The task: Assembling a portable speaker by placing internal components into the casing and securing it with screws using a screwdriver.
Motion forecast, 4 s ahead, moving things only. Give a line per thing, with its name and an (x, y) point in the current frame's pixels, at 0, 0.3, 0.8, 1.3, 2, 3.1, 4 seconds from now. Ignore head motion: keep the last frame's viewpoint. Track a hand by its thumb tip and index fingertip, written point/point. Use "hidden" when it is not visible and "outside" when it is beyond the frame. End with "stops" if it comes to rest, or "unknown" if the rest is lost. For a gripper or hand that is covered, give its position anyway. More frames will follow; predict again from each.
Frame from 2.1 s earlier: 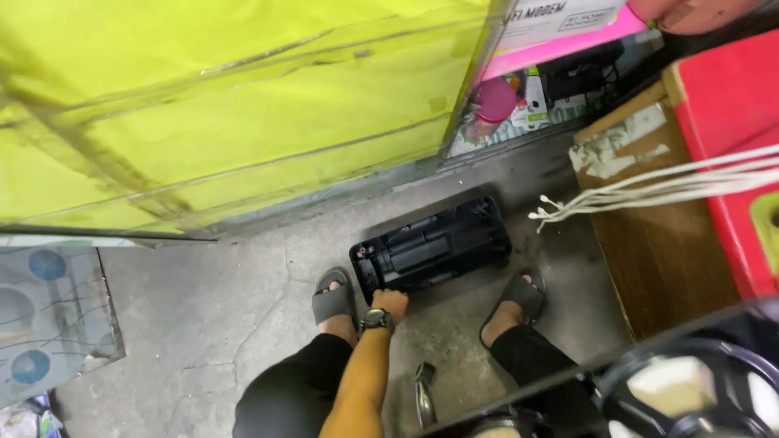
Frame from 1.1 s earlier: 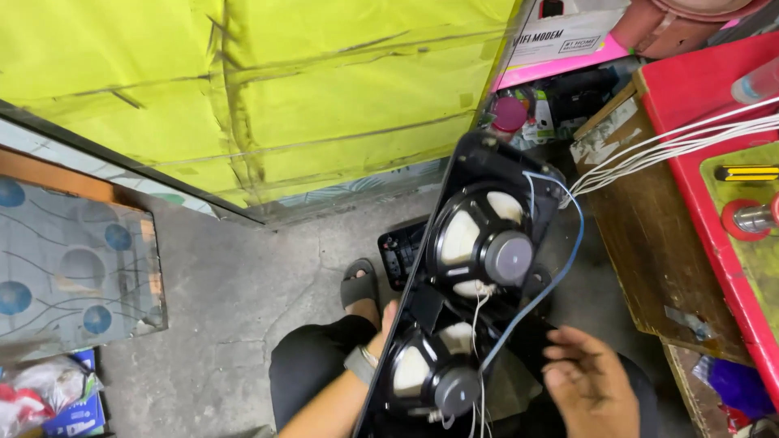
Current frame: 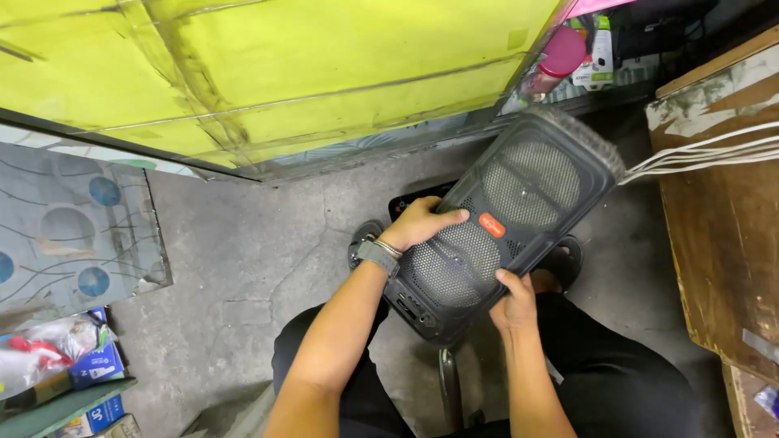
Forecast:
speaker front panel with grille and two drivers: (499, 227) (495, 259) (486, 228) (474, 209) (462, 206) (474, 209) (475, 207)
left hand: (476, 216)/(459, 215) (482, 244)/(454, 238) (491, 221)/(462, 200) (484, 201)/(455, 180) (472, 197)/(447, 175) (480, 202)/(457, 178) (480, 201)/(458, 178)
right hand: (499, 271)/(512, 245) (483, 278)/(493, 263) (470, 244)/(494, 258) (458, 228)/(475, 241) (444, 237)/(457, 240) (460, 233)/(466, 241) (459, 236)/(467, 247)

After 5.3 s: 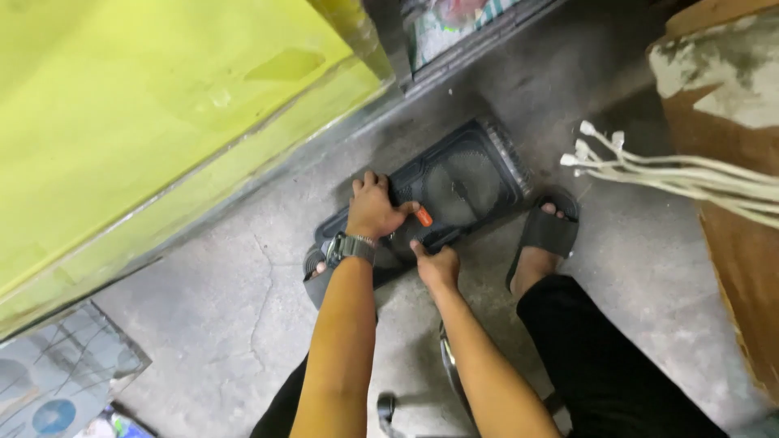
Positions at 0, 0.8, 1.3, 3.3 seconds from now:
black plastic speaker back casing: hidden (449, 227) (460, 251) (437, 269)
left hand: (419, 202)/(386, 175) (454, 275)/(432, 239) (467, 290)/(450, 273) (399, 291)/(395, 283)
right hand: (409, 240)/(423, 249) (459, 263)/(468, 258) (466, 248)/(496, 262) (494, 282)/(484, 280)

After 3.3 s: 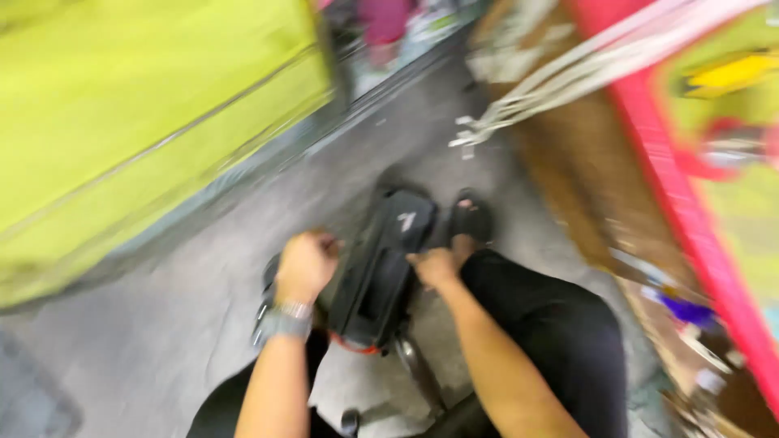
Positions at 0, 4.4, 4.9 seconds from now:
black plastic speaker back casing: (382, 268) (385, 234) (385, 234)

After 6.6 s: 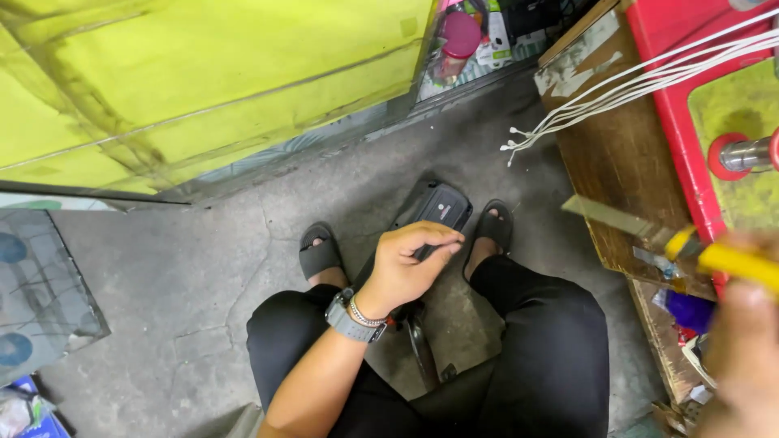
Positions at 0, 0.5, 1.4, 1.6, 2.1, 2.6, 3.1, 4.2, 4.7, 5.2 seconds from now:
yellow and black screwdriver: hidden (586, 322) (538, 314) (534, 310) (527, 317) (519, 330) (488, 317) (462, 295) (460, 284) (465, 280)
small metal screw: hidden hidden (466, 265) (462, 262) (455, 267) (453, 279) (450, 264) (447, 275) (440, 246) (446, 244)
left hand: (456, 246)/(456, 240) (481, 286)/(488, 281) (461, 264)/(468, 267) (460, 264)/(467, 268) (452, 263)/(461, 267) (451, 273)/(457, 279) (450, 262)/(458, 258) (452, 273)/(456, 266) (446, 258)/(451, 250) (447, 253)/(451, 246)

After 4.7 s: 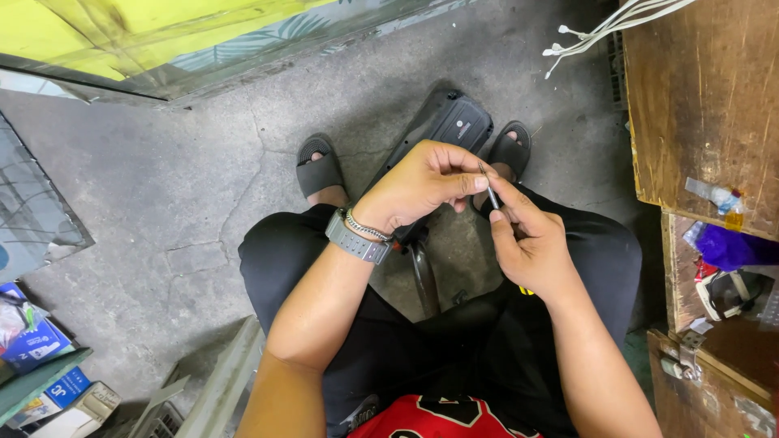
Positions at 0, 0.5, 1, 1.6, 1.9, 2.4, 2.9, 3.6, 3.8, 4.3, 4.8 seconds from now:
yellow and black screwdriver: (500, 213) (501, 209) (446, 245) (443, 244) (441, 242) (439, 238) (439, 234) (448, 220) (444, 218) stops
left hand: (492, 182)/(496, 173) (488, 177)/(491, 169) (401, 101)/(403, 78) (412, 104)/(411, 84) (413, 103)/(412, 84) (412, 105)/(410, 87) (420, 108)/(420, 89) (377, 113)/(377, 97) (373, 113)/(372, 96) (380, 110)/(379, 94) (388, 110)/(389, 93)
right hand: (496, 215)/(491, 177) (499, 207)/(491, 170) (441, 220)/(441, 215) (437, 218)/(438, 216) (434, 218)/(435, 216) (433, 216)/(427, 220) (432, 216)/(437, 224) (453, 227)/(452, 227) (446, 219)/(452, 225) (442, 221)/(457, 220) (440, 225)/(453, 223)

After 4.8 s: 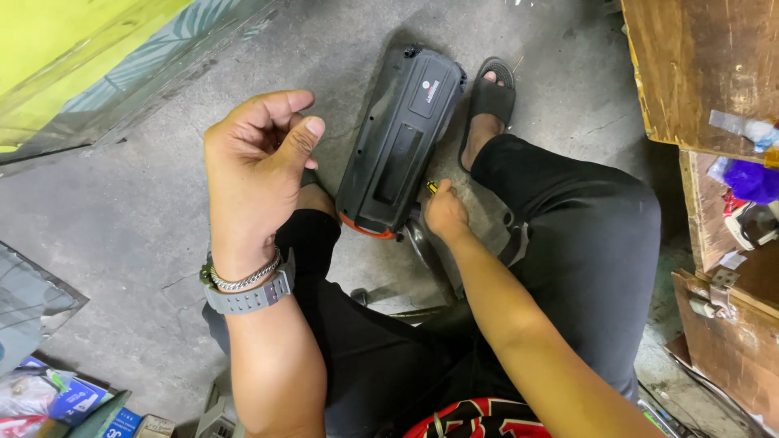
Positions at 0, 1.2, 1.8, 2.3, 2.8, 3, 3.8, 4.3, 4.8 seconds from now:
left hand: (318, 123)/(313, 99) (329, 119)/(325, 101) (310, 153)/(302, 133) (439, 227)/(444, 226) (480, 225)/(477, 227) (398, 188)/(392, 190) (367, 193)/(337, 181) (370, 192)/(340, 181) (376, 192)/(345, 180)
right hand: (432, 197)/(445, 191) (429, 190)/(439, 195) (433, 202)/(440, 196) (432, 189)/(443, 188) (436, 160)/(450, 157) (441, 180)/(454, 188) (432, 205)/(437, 211) (431, 204)/(437, 203) (436, 201)/(438, 198)

